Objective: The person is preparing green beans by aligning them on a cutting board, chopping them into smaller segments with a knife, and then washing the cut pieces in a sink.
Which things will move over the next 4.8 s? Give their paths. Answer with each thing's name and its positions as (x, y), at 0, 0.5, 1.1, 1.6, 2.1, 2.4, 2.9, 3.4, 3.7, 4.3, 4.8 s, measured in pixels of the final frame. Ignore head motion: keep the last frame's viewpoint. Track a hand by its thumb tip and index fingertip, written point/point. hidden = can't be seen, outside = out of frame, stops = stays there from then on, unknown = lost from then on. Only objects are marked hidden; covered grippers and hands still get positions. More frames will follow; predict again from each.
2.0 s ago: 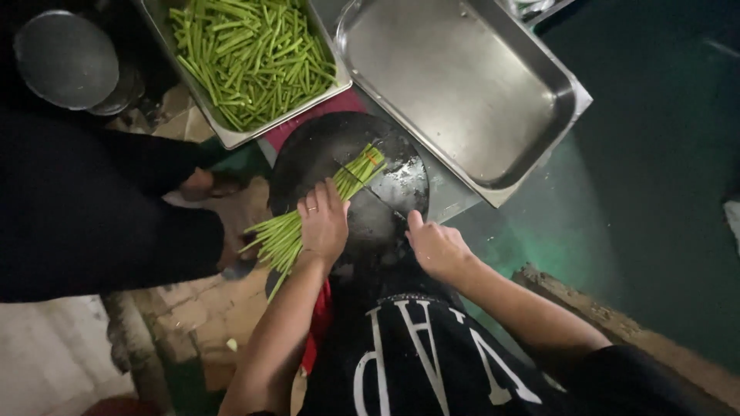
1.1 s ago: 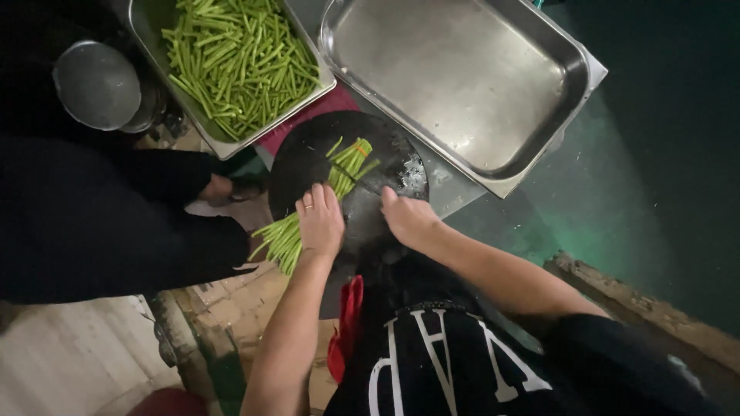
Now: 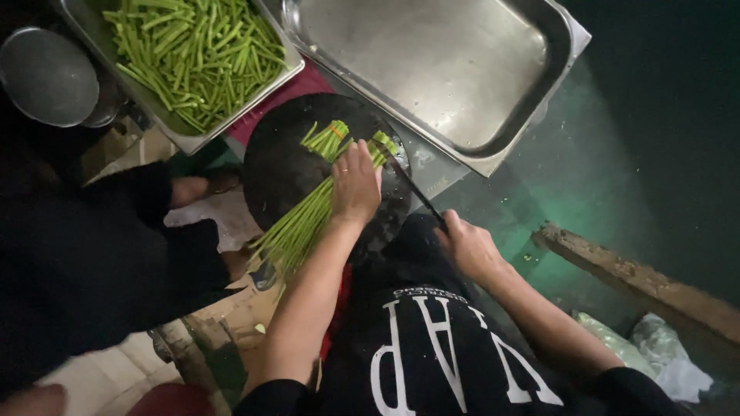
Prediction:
black kitchen knife: (421, 196) (423, 195) (423, 202) (393, 201) (363, 186) (352, 184) (386, 179) (376, 191) (378, 185) (384, 191) (388, 193)
bunch of long green beans: (324, 201) (323, 204) (329, 221) (319, 221) (311, 232) (308, 230) (292, 213) (294, 213) (295, 212) (297, 215) (302, 213)
left hand: (381, 168)/(362, 142) (380, 195)/(360, 163) (364, 195)/(356, 184) (361, 195)/(355, 185) (356, 202)/(354, 189) (339, 200)/(336, 187) (326, 165)/(311, 154) (330, 168)/(309, 165) (337, 171)/(305, 163) (338, 188)/(312, 164) (333, 203)/(305, 175)
right hand: (436, 234)/(447, 225) (446, 230)/(453, 220) (446, 233)/(454, 227) (436, 232)/(442, 227) (400, 198)/(394, 192) (395, 196)/(392, 191) (412, 213)/(421, 202) (410, 217)/(418, 210) (413, 205)/(419, 199) (416, 212)/(422, 206) (419, 211)/(424, 205)

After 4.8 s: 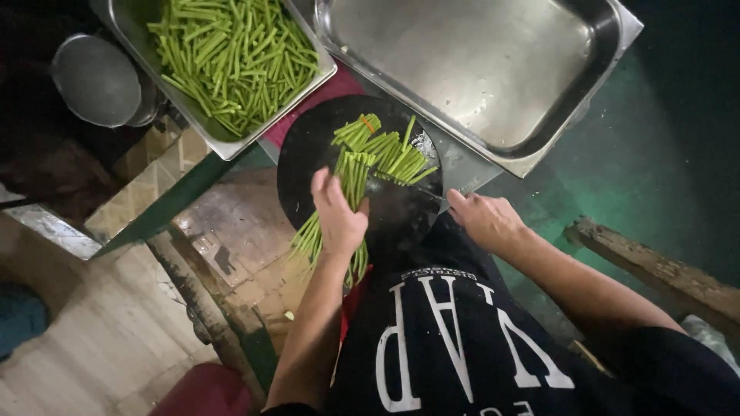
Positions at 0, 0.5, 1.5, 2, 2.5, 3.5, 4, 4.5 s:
black kitchen knife: (421, 192) (403, 198) (396, 203) (392, 201) (388, 202) (373, 187) (395, 203) (412, 206)
bunch of long green beans: (335, 210) (332, 214) (332, 216) (331, 216) (331, 221) (323, 236) (325, 240) (331, 247)
left hand: (365, 200)/(339, 174) (361, 196)/(343, 194) (362, 193)/(335, 187) (362, 201)/(338, 195) (356, 200)/(344, 201) (352, 196)/(340, 188) (350, 204)/(337, 197) (374, 221)/(365, 212)
right hand: (452, 210)/(457, 204) (435, 223)/(442, 219) (430, 223)/(435, 217) (434, 225)/(438, 221) (431, 220)/(430, 221) (398, 204)/(399, 203) (444, 233)/(440, 223) (441, 239)/(448, 231)

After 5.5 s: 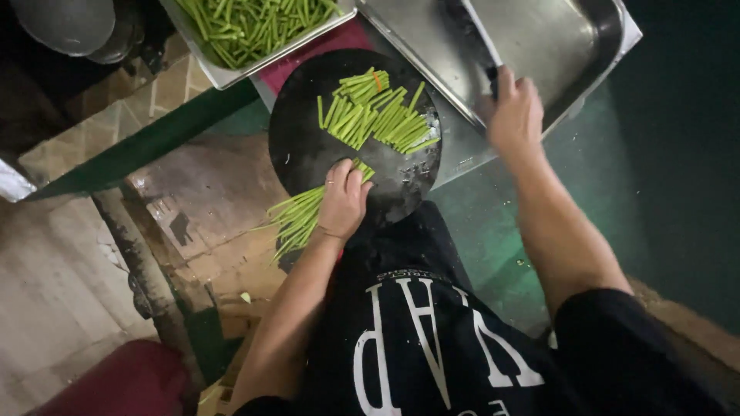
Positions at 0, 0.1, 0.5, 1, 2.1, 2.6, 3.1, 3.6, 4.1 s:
bunch of long green beans: (321, 203) (318, 204) (319, 202) (315, 202) (333, 199) (325, 194) (445, 45) (508, 38) (516, 37)
left hand: (369, 182)/(361, 175) (368, 182)/(359, 175) (359, 179)/(350, 157) (365, 203)/(338, 157) (346, 179)/(342, 167) (346, 196)/(332, 173) outside (360, 68)/(358, 58) (373, 107)/(361, 91)
right hand: (488, 99)/(500, 73) (496, 99)/(501, 75) (359, 194)/(358, 195) (349, 185)/(358, 191) (413, 171)/(405, 165) (461, 165)/(458, 155) (476, 75)/(458, 38) (516, 47)/outside (401, 98)/(396, 89)

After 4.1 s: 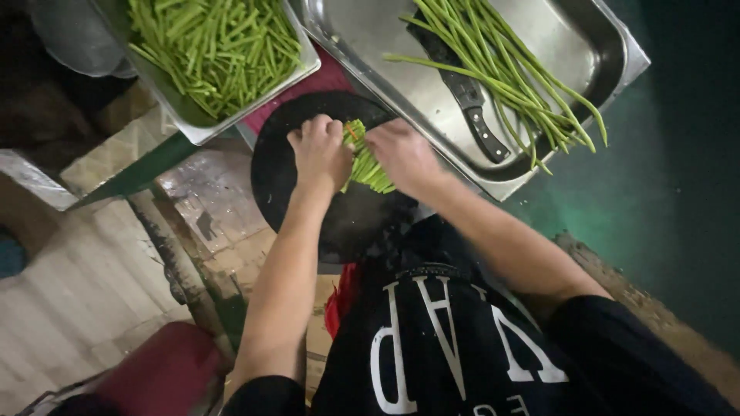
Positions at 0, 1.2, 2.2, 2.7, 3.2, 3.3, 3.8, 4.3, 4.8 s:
rubber-banded bunch of bean ends: (350, 134) (305, 214) (289, 226) (222, 257) (274, 153) (280, 150) hidden hidden hidden
pile of cut green bean pieces: (370, 169) (370, 169) (370, 169) (370, 169) (370, 169) (358, 165) (341, 150) (292, 143) hidden
left hand: (350, 150)/(336, 136) (326, 225)/(316, 210) (304, 236)/(303, 219) (250, 261)/(238, 242) (290, 164)/(274, 135) (299, 167)/(282, 128) (320, 194)/(309, 139) (281, 180)/(244, 113) (215, 115)/(199, 95)
right hand: (373, 146)/(368, 138) (310, 213)/(314, 202) (290, 162)/(302, 159) (100, 37)/(112, 36) (372, 213)/(399, 157) (364, 208)/(395, 141) (339, 190)/(326, 140) (273, 193)/(253, 121) (267, 94)/(265, 99)

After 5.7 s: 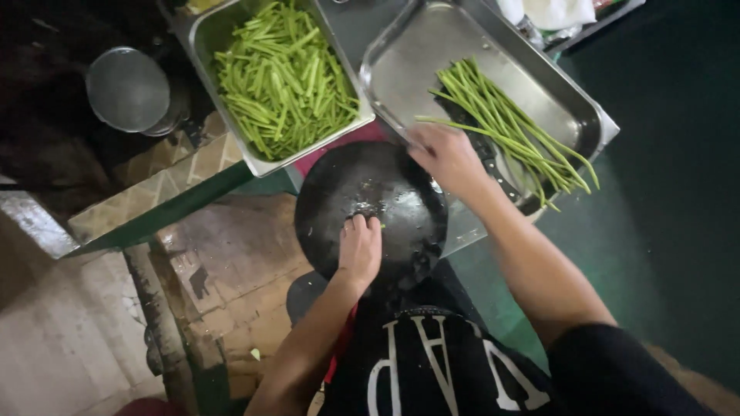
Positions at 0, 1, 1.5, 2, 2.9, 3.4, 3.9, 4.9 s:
black kitchen knife: (482, 150) (482, 150) (482, 150) (482, 150) (482, 150) (482, 150) (479, 140) (450, 218)
bunch of long green beans: (509, 127) (511, 119) (507, 121) (463, 135) (348, 170) (350, 197) (359, 224) (350, 238)
single long green bean: hidden hidden hidden (495, 109) (508, 133) hidden hidden hidden
left hand: (374, 226)/(371, 227) (493, 170)/(482, 164) (515, 127)/(505, 141) (484, 122)/(469, 122) (389, 180)/(364, 183) (367, 203)/(359, 191) (393, 234)/(368, 196) (383, 240)/(368, 211)
right hand: (412, 152)/(413, 142) (508, 157)/(522, 112) (495, 150)/(501, 147) (505, 145)/(517, 117) (495, 146)/(499, 144) (440, 198)/(447, 190) (494, 187)/(501, 161) (462, 259)/(467, 235)

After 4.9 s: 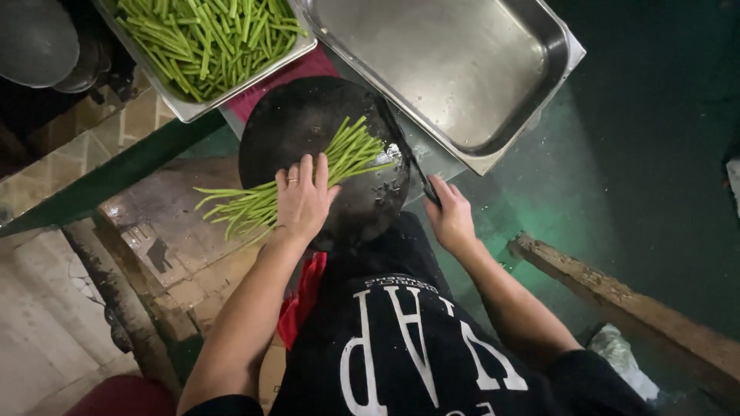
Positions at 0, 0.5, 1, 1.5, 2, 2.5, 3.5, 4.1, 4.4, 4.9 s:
black kitchen knife: (410, 159) (405, 163) (400, 172) (373, 201) (360, 179) (333, 158) (418, 163) (382, 163) (362, 159) (341, 161)
bunch of long green beans: (303, 187) (301, 188) (300, 189) (297, 189) (289, 192) (272, 209) (278, 146) (275, 142) (273, 146) (260, 162)
left hand: (340, 188)/(320, 155) (333, 173)/(321, 153) (344, 183)/(321, 150) (343, 187)/(320, 160) (341, 180)/(331, 170) (336, 188)/(339, 179) (337, 121)/(335, 110) (313, 115)/(298, 86) (321, 176)/(302, 117) (310, 160)/(300, 136)
right hand: (425, 203)/(429, 177) (420, 211)/(423, 186) (413, 198)/(412, 172) (394, 217)/(407, 209) (381, 214)/(390, 208) (356, 180)/(359, 177) (427, 209)/(438, 199) (400, 208)/(414, 201) (378, 202)/(393, 196) (361, 200)/(369, 194)

